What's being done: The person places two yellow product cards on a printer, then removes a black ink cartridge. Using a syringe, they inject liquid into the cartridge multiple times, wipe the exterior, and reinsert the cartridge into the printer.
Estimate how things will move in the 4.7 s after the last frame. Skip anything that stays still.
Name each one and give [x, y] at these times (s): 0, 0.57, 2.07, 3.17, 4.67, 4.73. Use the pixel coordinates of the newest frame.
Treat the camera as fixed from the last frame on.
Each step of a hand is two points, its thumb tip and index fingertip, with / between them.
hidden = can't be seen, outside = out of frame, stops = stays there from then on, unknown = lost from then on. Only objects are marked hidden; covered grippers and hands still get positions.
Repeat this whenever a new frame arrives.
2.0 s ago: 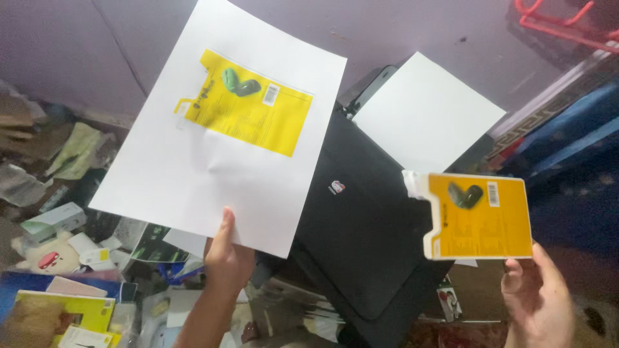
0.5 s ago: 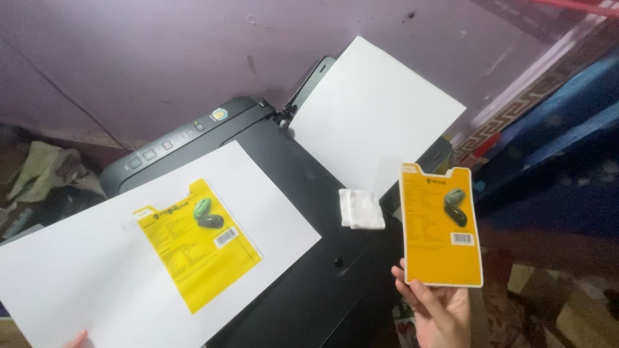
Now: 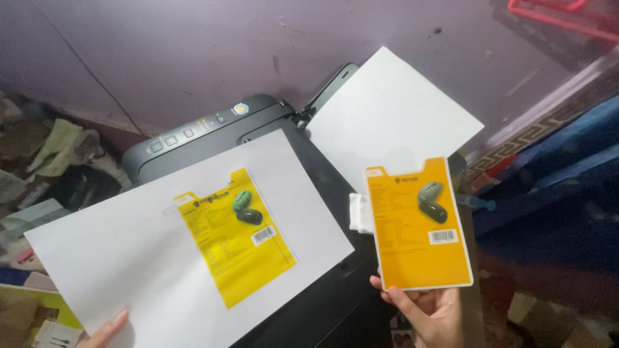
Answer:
white sheet with yellow card print: [193, 246] [215, 270] [221, 289] [206, 288] [223, 231] [223, 231]
orange-yellow product card: [418, 227] [341, 217] [312, 233] [168, 320] [152, 172] [180, 199]
left hand: [123, 307]/[123, 289] [139, 337]/[138, 320] outside/[158, 337] outside/[129, 298] [125, 162]/[113, 119] [113, 170]/[92, 124]
right hand: [393, 288]/[402, 258] [344, 289]/[372, 235] [348, 265]/[352, 237] [278, 248]/[293, 219] [333, 251]/[332, 234] [334, 250]/[331, 236]

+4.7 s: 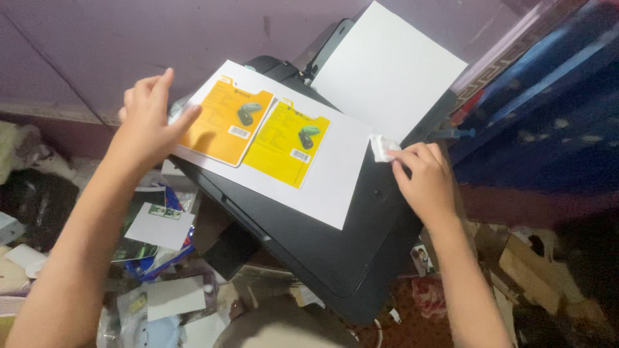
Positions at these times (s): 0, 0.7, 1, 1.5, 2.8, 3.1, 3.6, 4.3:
folded white tissue: [385, 149] [359, 195] [346, 210] [353, 205] [345, 217] stops
black printer output tray: [230, 251] [230, 251] [230, 251] [230, 251] [230, 251] [228, 246] [240, 230] hidden
left hand: [201, 114]/[173, 73] [327, 268]/[324, 232] [337, 275]/[338, 227] [340, 273]/[337, 229] [211, 231]/[206, 229] [209, 250]/[201, 265] [226, 235]/[218, 239] [259, 204]/[264, 193]
right hand: [396, 163]/[393, 153] [380, 213]/[369, 192] [367, 228]/[356, 206] [378, 211]/[376, 192] outside [225, 285]/[224, 267] [254, 243]/[249, 237] [281, 208]/[287, 195]

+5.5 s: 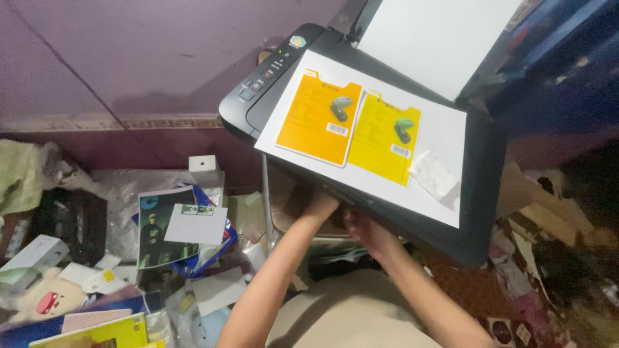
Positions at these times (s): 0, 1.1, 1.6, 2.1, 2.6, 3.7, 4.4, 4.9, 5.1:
left hand: [345, 177]/[344, 168] [329, 170]/[329, 161] [332, 171]/[327, 160] [337, 175]/[330, 164] [330, 172]/[321, 160] [337, 178]/[330, 166] [306, 167]/[310, 160] [315, 164]/[311, 146] [326, 165]/[322, 147]

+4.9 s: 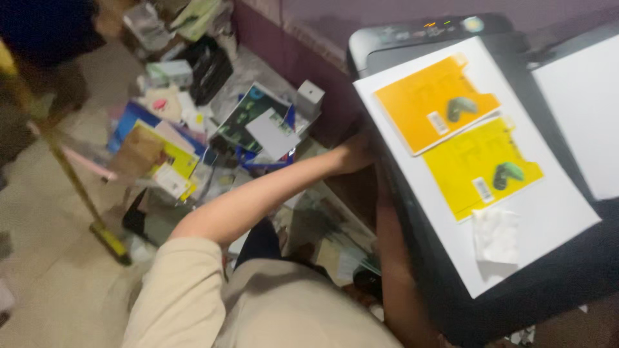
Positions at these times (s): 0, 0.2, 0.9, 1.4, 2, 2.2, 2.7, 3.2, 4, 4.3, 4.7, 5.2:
left hand: [380, 154]/[390, 137] [387, 161]/[398, 142] [371, 179]/[381, 160] [343, 143]/[344, 134] [366, 76]/[367, 74] [365, 75]/[365, 75] [362, 80]/[361, 78] [360, 84]/[359, 79] [356, 81]/[354, 78] [356, 80]/[354, 78] [354, 80]/[352, 78] [357, 78]/[369, 62]
right hand: [402, 149]/[390, 138] [391, 138]/[379, 128] [400, 164]/[389, 154] [368, 198]/[384, 188] [381, 182]/[405, 185] [348, 183]/[370, 175] [305, 199]/[327, 179] [306, 202]/[333, 188] [307, 197]/[333, 185] [307, 195]/[332, 184] [308, 198]/[333, 186] [343, 201]/[379, 188]

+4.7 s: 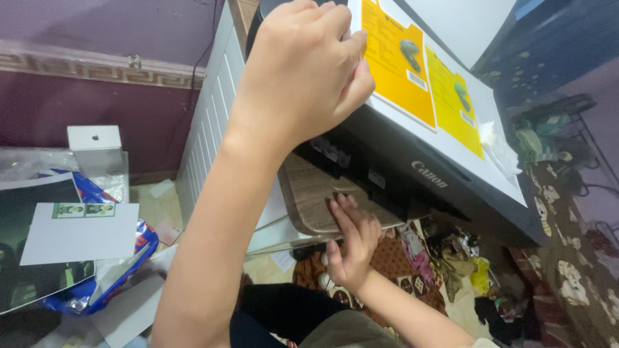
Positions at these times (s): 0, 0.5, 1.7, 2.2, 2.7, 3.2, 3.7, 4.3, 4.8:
left hand: [354, 65]/[338, 63] [365, 59]/[371, 29] [402, 67]/[389, 19] [385, 59]/[391, 17] [374, 59]/[362, 43] [369, 64]/[340, 69] [364, 69]/[339, 73] [364, 66]/[336, 66] [365, 62]/[364, 30]
right hand: [330, 238]/[337, 202] [472, 211]/[509, 171] [462, 167]/[489, 121] [457, 168]/[488, 124] [460, 158]/[480, 116] [450, 152]/[474, 119] [445, 150]/[467, 117] [443, 152]/[465, 121] [448, 162]/[474, 126]

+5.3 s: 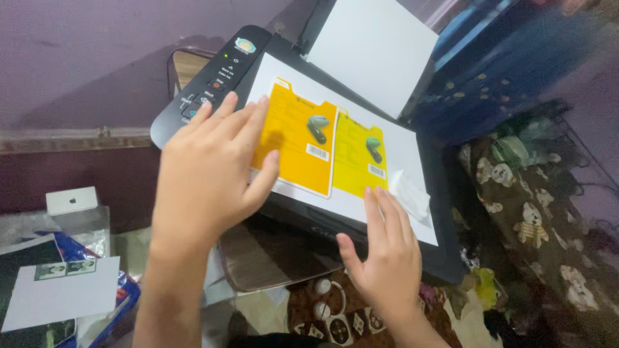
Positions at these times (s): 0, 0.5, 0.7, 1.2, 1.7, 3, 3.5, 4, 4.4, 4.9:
white sheet with yellow card print: [344, 147] [344, 147] [344, 147] [344, 147] [335, 156] [335, 158] [340, 150] [338, 148] [334, 131] [344, 144]
orange-yellow product card: [296, 140] [296, 140] [296, 140] [293, 141] [280, 108] [270, 104] [270, 102] stops
folded white tissue: [411, 195] [402, 207] [399, 212] [391, 223] [406, 235] [437, 200] [437, 200] [437, 200] [437, 200] hidden
left hand: [273, 149]/[266, 102] [336, 188]/[336, 147] [336, 190]/[339, 152] [326, 190]/[341, 157] [305, 181]/[339, 179] [318, 163]/[322, 145] [327, 153]/[320, 137] [324, 145]/[313, 131] [316, 152]/[308, 140] [324, 178]/[318, 142]
right hand: [340, 233]/[371, 192] [362, 210]/[382, 169] [373, 212]/[392, 174] [401, 234]/[392, 209] [411, 244]/[405, 227] [372, 235]/[380, 202] [369, 237]/[372, 210] [290, 240]/[296, 235] [310, 189]/[301, 190] [314, 186]/[303, 178]

